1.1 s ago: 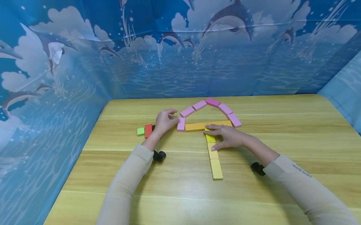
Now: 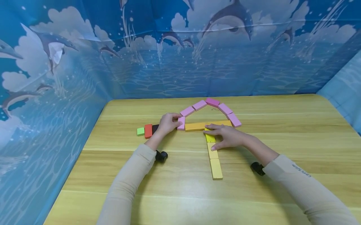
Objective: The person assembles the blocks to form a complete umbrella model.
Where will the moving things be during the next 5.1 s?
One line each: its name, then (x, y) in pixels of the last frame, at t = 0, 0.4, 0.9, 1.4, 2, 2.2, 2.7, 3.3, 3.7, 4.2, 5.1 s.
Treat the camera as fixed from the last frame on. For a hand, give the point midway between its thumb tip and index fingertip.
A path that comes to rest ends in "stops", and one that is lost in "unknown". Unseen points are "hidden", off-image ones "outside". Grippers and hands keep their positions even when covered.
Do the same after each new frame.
left hand: (188, 119) (188, 118) (188, 116) (191, 111) (192, 111) (193, 110) (201, 106) (201, 107) (201, 107) (198, 102) (169, 106)

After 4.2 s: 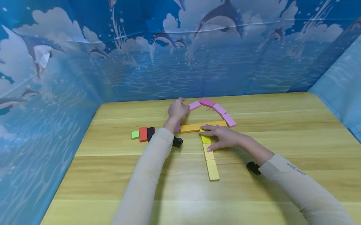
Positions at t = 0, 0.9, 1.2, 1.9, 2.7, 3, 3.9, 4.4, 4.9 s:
dark brown block: (151, 133) (151, 133) (151, 133) (150, 134) (150, 135) (151, 135) (154, 136) (157, 138) (165, 145)
left hand: (193, 103) (164, 108) (157, 115) (158, 132) (159, 134) (160, 134) (164, 135) (167, 138) (175, 145)

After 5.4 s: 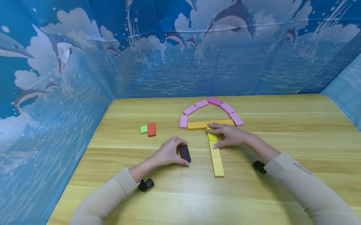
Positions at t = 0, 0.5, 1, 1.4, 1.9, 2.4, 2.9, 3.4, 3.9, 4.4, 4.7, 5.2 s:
dark brown block: (184, 153) (190, 160) (191, 162) (192, 163) (193, 164) (199, 172) (204, 176) (207, 178) stops
left hand: (193, 154) (198, 163) (200, 164) (198, 163) (199, 162) (203, 169) (206, 174) (208, 177) (209, 176) (197, 158) (177, 139) (159, 126)

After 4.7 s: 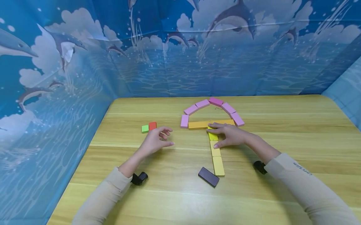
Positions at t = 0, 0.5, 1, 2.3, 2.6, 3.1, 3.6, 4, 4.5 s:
red block: (153, 126) (153, 126) (153, 128) (170, 137) (176, 143) (185, 153) (192, 160) (193, 161) (194, 162)
left hand: (179, 138) (160, 125) (160, 127) (178, 138) (184, 144) (193, 154) (200, 162) stops

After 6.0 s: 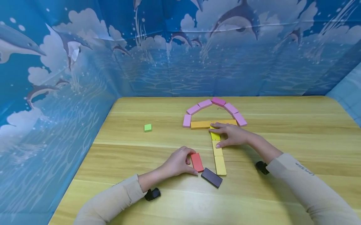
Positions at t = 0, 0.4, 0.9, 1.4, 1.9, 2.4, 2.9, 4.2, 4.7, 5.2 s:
small green block: (148, 128) (148, 128) (148, 128) (148, 128) (148, 127) (156, 130) (173, 137) (190, 148) stops
left hand: (203, 163) (191, 149) (169, 134) (154, 126) (154, 128) (162, 131) (179, 138) (195, 150) stops

